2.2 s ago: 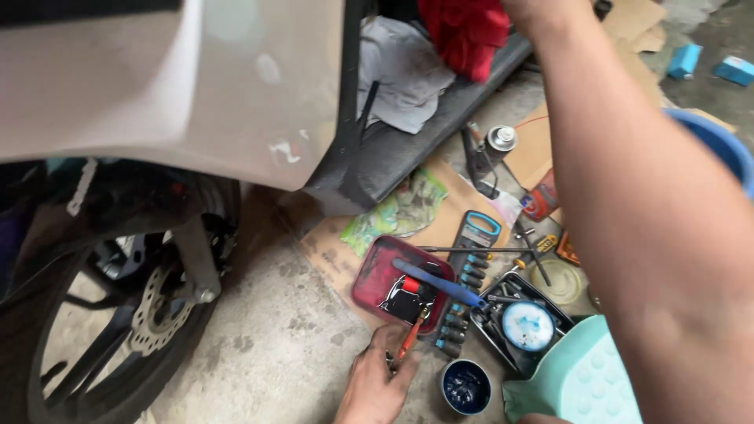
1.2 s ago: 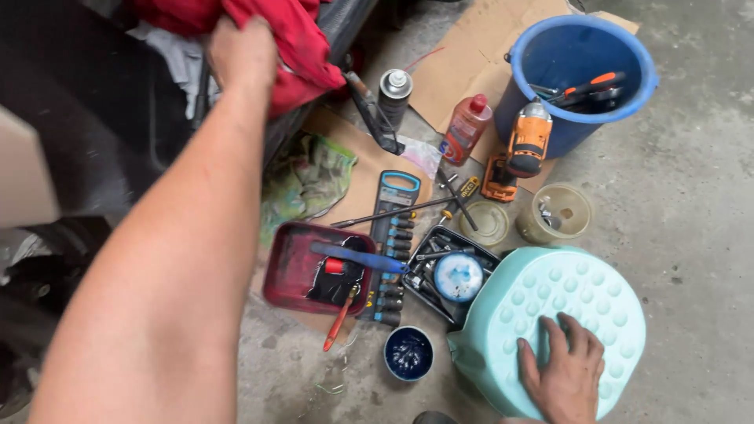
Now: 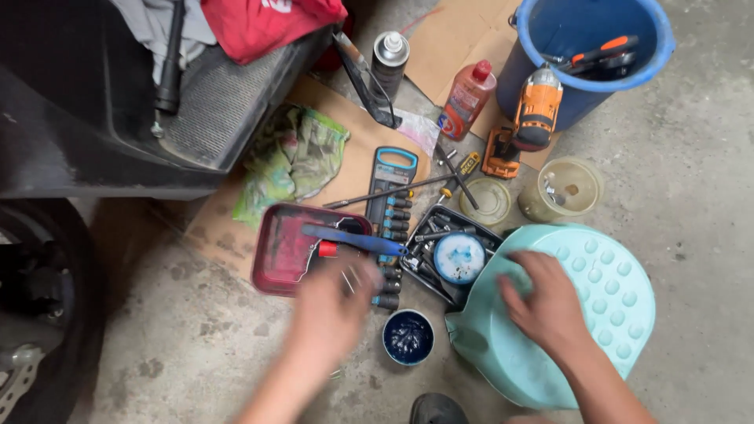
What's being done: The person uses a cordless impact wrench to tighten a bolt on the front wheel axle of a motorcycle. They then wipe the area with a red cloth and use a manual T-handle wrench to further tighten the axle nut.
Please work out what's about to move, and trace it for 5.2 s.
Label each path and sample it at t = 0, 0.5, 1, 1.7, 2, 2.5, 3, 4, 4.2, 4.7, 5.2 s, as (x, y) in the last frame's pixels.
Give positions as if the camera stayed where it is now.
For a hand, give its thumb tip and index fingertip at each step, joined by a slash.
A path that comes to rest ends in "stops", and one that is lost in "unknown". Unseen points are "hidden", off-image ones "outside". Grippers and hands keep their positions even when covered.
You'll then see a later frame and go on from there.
round blue lid: (458, 257) (459, 257) (464, 245) (410, 320) (404, 337) (402, 340) (408, 337) (410, 340) (408, 340) (398, 355) (394, 362)
grease tub: (408, 337) (408, 337) (408, 337) (408, 337) hidden hidden hidden hidden hidden (424, 353) (422, 364)
left hand: (369, 276)/(378, 278) (424, 398)/(414, 401) (400, 395)/(392, 388) (357, 385)/(364, 374) (357, 386)/(364, 370) (364, 375)/(373, 362) (252, 306)/(254, 291) (399, 364)/(411, 315) (415, 372)/(429, 318) (418, 384)/(398, 318) (409, 405)/(401, 335)
right hand: (503, 278)/(506, 257) (476, 257)/(491, 249) (482, 238)/(487, 236) (421, 345)/(431, 338) (414, 374)/(413, 356) (385, 366)/(395, 309) (398, 366)/(400, 309) (410, 375)/(421, 310) (444, 375)/(449, 323) (450, 327)/(421, 314) (432, 330)/(402, 341)

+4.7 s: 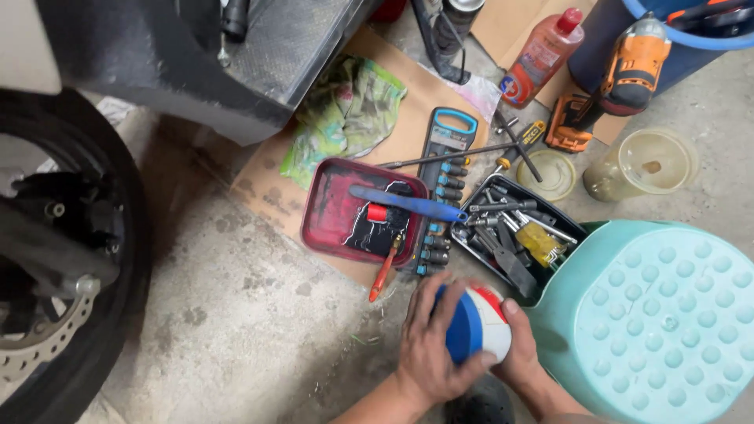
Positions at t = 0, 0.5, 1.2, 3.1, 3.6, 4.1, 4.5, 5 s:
round blue lid: (457, 324) (449, 331) (424, 363) (216, 251) stops
grease tub: (483, 324) (478, 335) (446, 356) hidden hidden hidden hidden hidden
left hand: (492, 353)/(466, 283) (472, 376)/(463, 302) (441, 374)/(428, 330) (146, 194)/(154, 202) (80, 129)/(43, 125) (26, 108)/(22, 96) (100, 171)/(54, 155) (284, 331)/(274, 323)
right hand: (508, 301)/(473, 286) (485, 303)/(449, 312) (441, 327)/(420, 323) unknown

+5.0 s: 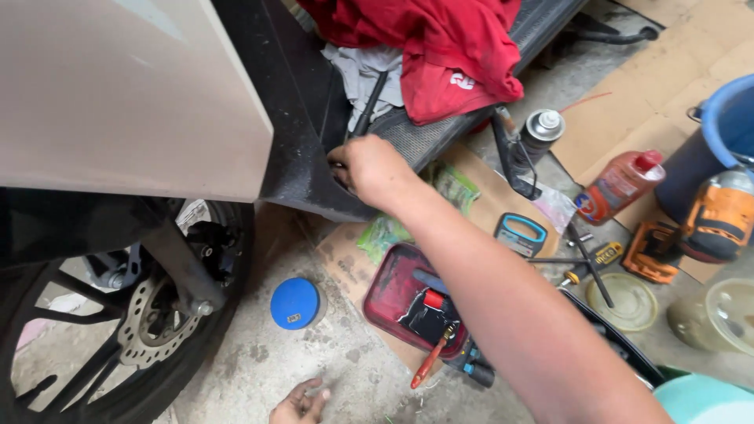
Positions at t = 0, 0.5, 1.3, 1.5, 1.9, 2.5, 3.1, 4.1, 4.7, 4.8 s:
small silver bolt: hidden (344, 156) (352, 332) (358, 326) (399, 365) outside outside outside outside outside
left hand: (327, 392)/(320, 381) (344, 370)/(350, 362) (349, 341)/(352, 321) (351, 333)/(355, 318) (394, 358)/(409, 367) outside outside outside outside outside
right hand: (336, 170)/(334, 164) (353, 165)/(348, 159) (369, 337)/(353, 330) (394, 322)/(376, 317) (566, 291)/(558, 291) (594, 309)/(583, 307) (646, 307)/(625, 306) (575, 315)/(574, 305) (588, 335)/(583, 339) (584, 343)/(588, 344)

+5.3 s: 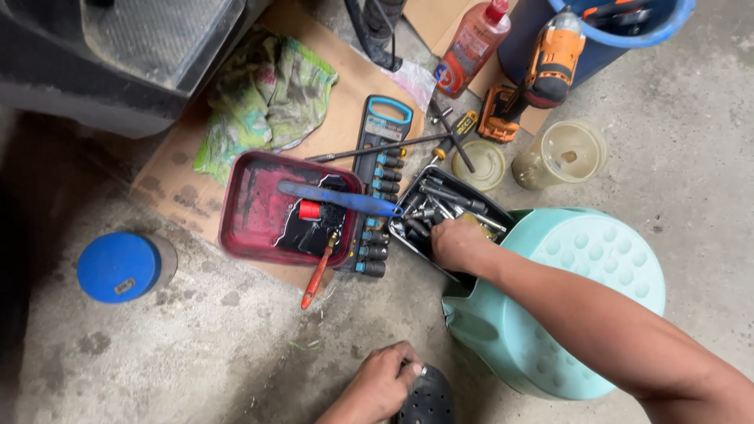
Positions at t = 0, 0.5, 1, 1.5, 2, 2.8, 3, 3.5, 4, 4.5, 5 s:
small silver bolt: (422, 370) (402, 358) hidden hidden hidden hidden hidden hidden outside outside outside
red plastic tray with brushes: (290, 210) (290, 210) (289, 212) (272, 271) (318, 352) (342, 349) (322, 344) stops
T-handle socket wrench: (382, 147) (382, 147) (382, 147) (382, 147) (382, 147) (382, 147) (366, 150) (352, 138) (209, 262) (148, 273) (139, 285)
dark gray pliers: (452, 220) (462, 187) (462, 184) (462, 184) (462, 184) hidden hidden hidden hidden hidden hidden
left hand: (417, 362)/(416, 363) (399, 351)/(400, 363) (280, 266)/(294, 276) (268, 313)/(268, 340) (301, 376)/(307, 393) (326, 371)/(329, 391) (297, 372)/(287, 386) (143, 330)/(159, 313) outside outside outside
right hand: (441, 245)/(442, 239) (477, 188)/(476, 183) (379, 179)/(375, 176) (355, 249)/(353, 253) (402, 337)/(405, 346) (420, 195)/(421, 193) (428, 141)/(423, 140) (420, 132)/(419, 135) (371, 228)/(344, 205) (348, 240)/(322, 218) (333, 264)/(307, 249)

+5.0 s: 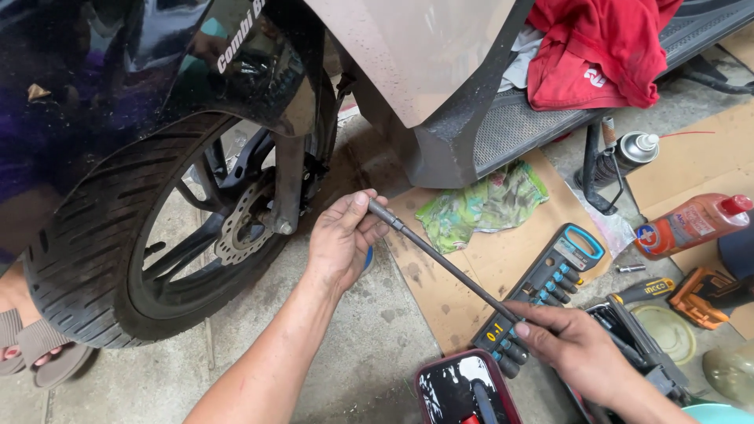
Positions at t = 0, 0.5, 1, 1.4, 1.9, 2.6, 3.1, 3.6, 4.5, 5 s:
small silver bolt: (374, 190) (372, 178) (371, 167) (360, 138) (321, 133) hidden hidden hidden hidden hidden
T-handle socket wrench: (448, 265) (441, 264) (446, 238) (441, 211) (414, 202) (416, 193) (416, 187) (417, 188) (414, 181) (428, 192)
left hand: (362, 195)/(374, 195) (363, 194)/(376, 192) (356, 172)/(355, 148) (355, 104)/(342, 94) (321, 121)/(330, 122) (313, 125)/(330, 132) (315, 129)/(330, 131) (320, 133)/(335, 129) (324, 125)/(336, 129) (329, 166)/(328, 176)
right hand: (516, 328)/(494, 308) (508, 326)/(485, 312) (509, 304)/(491, 288) (509, 278)/(493, 264) (485, 261)/(468, 249) (476, 240)/(463, 224) (482, 235)/(465, 216) (483, 238)/(467, 218) (485, 232)/(466, 209) (487, 241)/(465, 217)

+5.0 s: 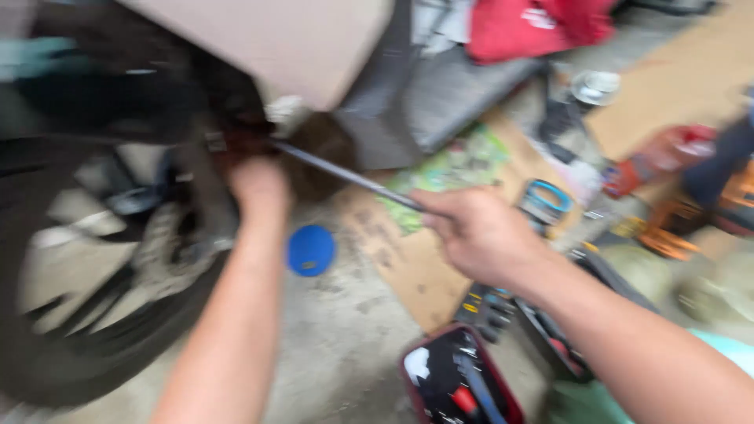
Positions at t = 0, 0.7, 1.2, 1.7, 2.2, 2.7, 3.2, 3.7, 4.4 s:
T-handle socket wrench: (359, 180) (367, 178) (358, 173) (348, 170) (350, 181) (361, 180) (370, 180) (371, 197) (370, 185)
left hand: (267, 161)/(269, 172) (251, 144)/(265, 144) (231, 133)/(244, 134) (225, 131)/(234, 113) (238, 146)/(231, 125) (234, 139)/(232, 127) (295, 148)/(301, 117) (303, 149)/(309, 159) (325, 154)/(326, 152)
right hand: (435, 223)/(409, 200) (433, 209)/(409, 190) (434, 210)/(416, 189) (432, 211)/(417, 190) (426, 225)/(397, 220) (429, 227)/(418, 198) (435, 211)/(405, 220) (502, 291)/(550, 180) (496, 242)/(479, 248)

